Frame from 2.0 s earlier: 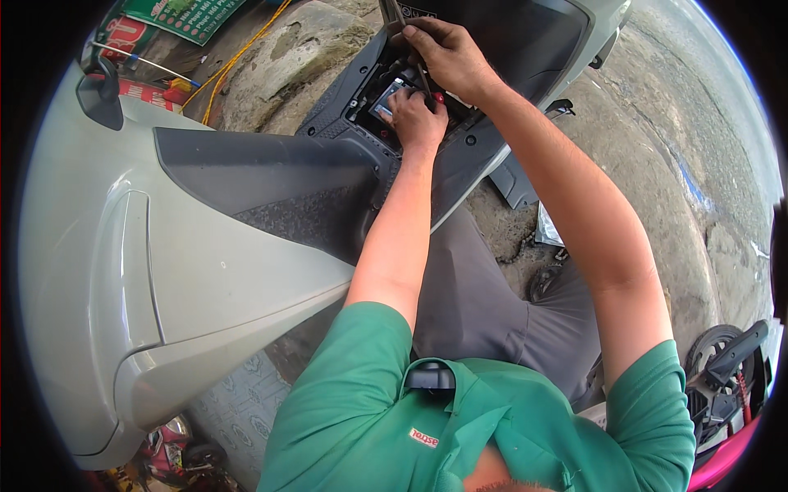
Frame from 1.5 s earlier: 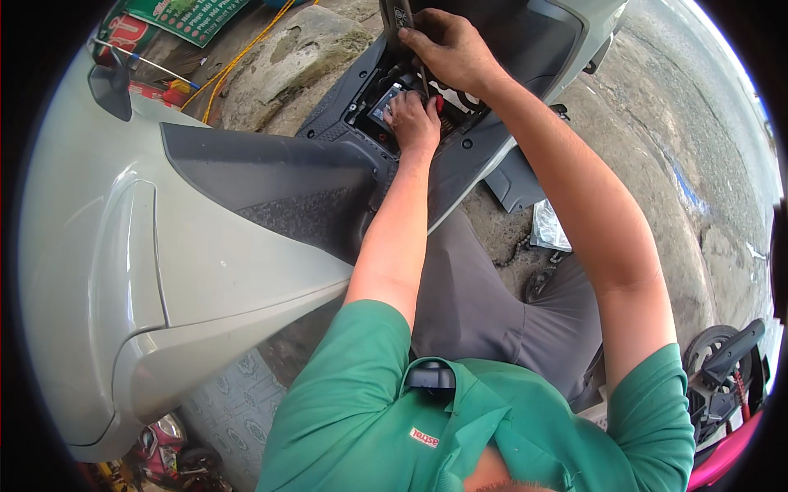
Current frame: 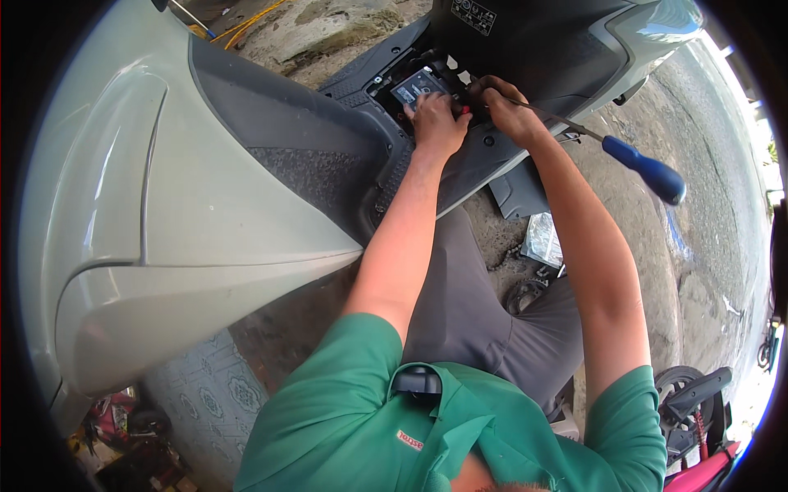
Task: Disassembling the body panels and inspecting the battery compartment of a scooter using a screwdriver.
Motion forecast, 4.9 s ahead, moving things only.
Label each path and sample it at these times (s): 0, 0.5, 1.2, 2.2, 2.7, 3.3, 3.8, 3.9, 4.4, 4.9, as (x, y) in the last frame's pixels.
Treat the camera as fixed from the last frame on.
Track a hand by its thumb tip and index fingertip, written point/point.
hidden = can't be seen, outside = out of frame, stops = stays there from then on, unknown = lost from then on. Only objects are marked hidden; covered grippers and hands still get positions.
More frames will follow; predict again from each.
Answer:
blue-handled screwdriver: (593, 135) (563, 85) (496, 44) (461, 39) (458, 48) (459, 48) (457, 44) stops
left hand: (471, 116)/(458, 110) (466, 109)/(450, 88) (462, 101)/(455, 103) (466, 95)/(450, 84) (467, 105)/(447, 87) stops
right hand: (485, 92)/(471, 93) (465, 87)/(457, 90) (448, 93)/(462, 87) (451, 2)/outside (449, 14)/(454, 12) (449, 5)/(455, 8) (443, 4)/(453, 2) (444, 4)/(454, 2) (446, 5)/(457, 5) (444, 1)/(450, 5)

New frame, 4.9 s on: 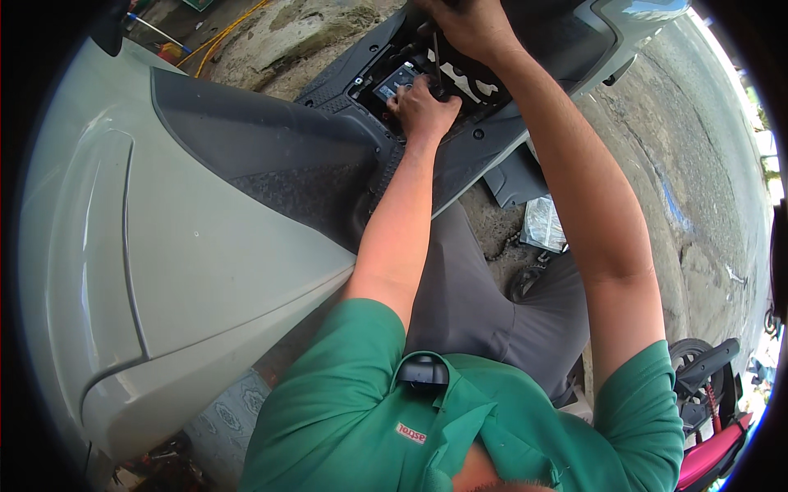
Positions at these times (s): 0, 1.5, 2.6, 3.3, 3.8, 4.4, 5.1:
blue-handled screwdriver: (435, 34) (399, 2) outside outside outside outside (388, 11)
left hand: (453, 98)/(431, 80) (434, 87)/(403, 73) (396, 67)/(387, 59) (408, 65)/(396, 60) (402, 55)/(391, 55) (415, 54)/(402, 54) (409, 61)/(402, 62)
right hand: outside outside outside outside outside/(376, 1) outside outside

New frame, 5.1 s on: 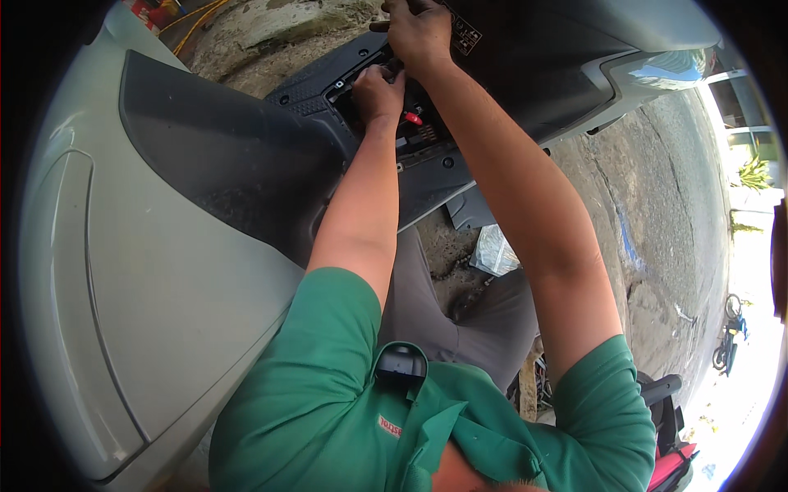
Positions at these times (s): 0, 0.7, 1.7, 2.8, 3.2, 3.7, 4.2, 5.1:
blue-handled screwdriver: (392, 18) (393, 36) (464, 47) (432, 221) (433, 222) (425, 221) (421, 223) (433, 223)
left hand: (397, 71)/(389, 70) (401, 76)/(392, 75) (399, 71)/(388, 64) (390, 77)/(373, 70) (382, 59)/(367, 42) (383, 65)/(371, 56) (386, 70)/(370, 65) (394, 79)/(386, 69)
right hand: outside outside (391, 62)/(383, 69) (401, 108)/(400, 70) (409, 108)/(406, 72) (403, 109)/(404, 72) (399, 108)/(401, 72) (410, 108)/(410, 74)

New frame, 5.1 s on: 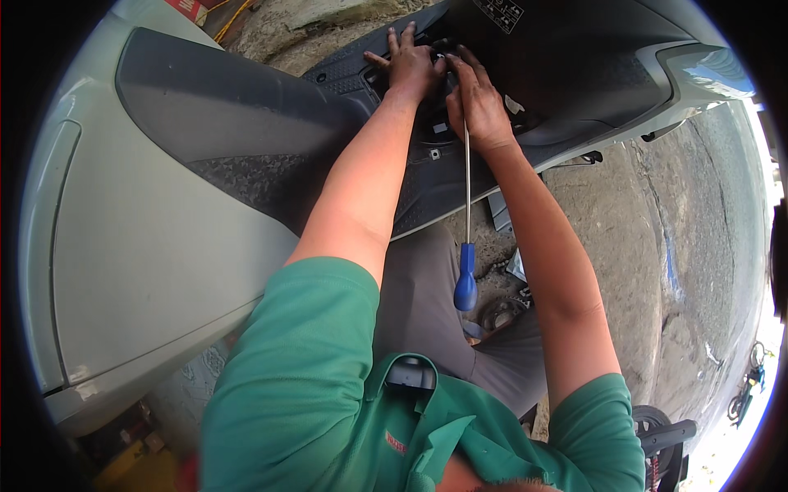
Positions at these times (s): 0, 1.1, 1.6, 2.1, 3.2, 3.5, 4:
blue-handled screwdriver: (468, 219) (526, 121) (418, 9) (412, 12) (429, 24) (428, 26) (412, 22)
left hand: (440, 65)/(432, 54) (430, 57)/(438, 55) (443, 60)/(430, 39) (437, 59)/(423, 44) (414, 45)/(419, 44) (415, 44)/(419, 43) (407, 49)/(407, 48)
right hand: (452, 93)/(452, 56) (442, 57)/(443, 43) (414, 38)/(428, 33) (404, 30)/(419, 24) outside outside outside

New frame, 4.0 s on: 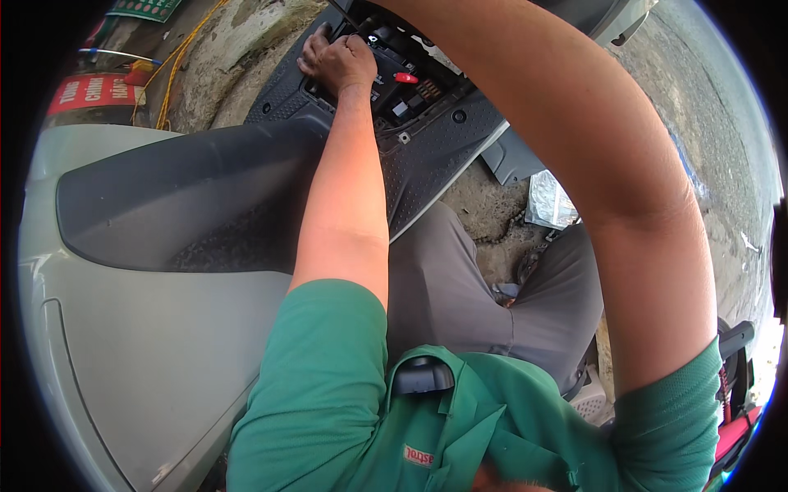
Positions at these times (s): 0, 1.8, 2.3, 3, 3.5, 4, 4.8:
blue-handled screwdriver: (341, 10) outside outside outside outside stops
left hand: (353, 37)/(353, 35) (406, 35)/(382, 34) (418, 30)/(390, 28) (413, 32)/(383, 29) (409, 33)/(383, 30) unknown

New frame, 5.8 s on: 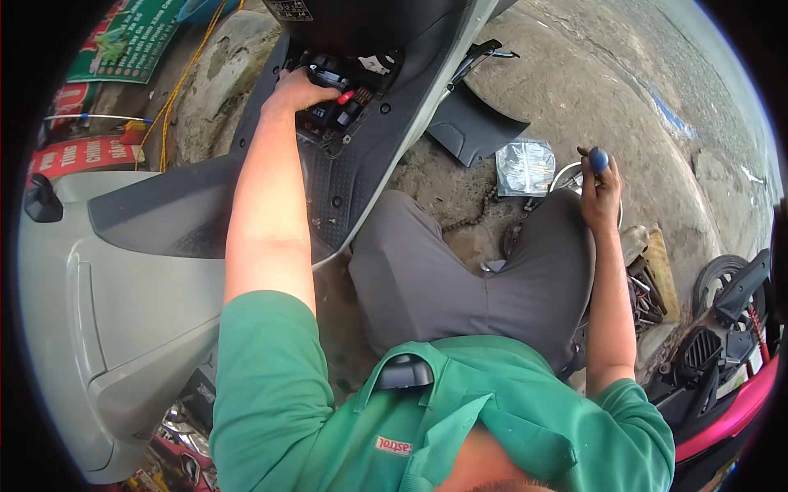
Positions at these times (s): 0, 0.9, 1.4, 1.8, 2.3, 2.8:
blue-handled screwdriver: (597, 170) (577, 159) (537, 137) (497, 195) (527, 221) hidden
black scooter battery: (320, 91) (304, 80) (291, 85) (342, 139) (585, 141) (576, 215)
left hand: (333, 96)/(312, 74) (311, 92)/(280, 74) (299, 74)/(242, 86) (372, 137)/(282, 122) (477, 156)/(425, 68) (509, 260)/(503, 165)
right hand: (582, 161)/(579, 151) (567, 162)/(571, 165) (531, 146)/(532, 145) (504, 173)/(503, 168) (504, 134)/(498, 121) (508, 243)/(537, 218)

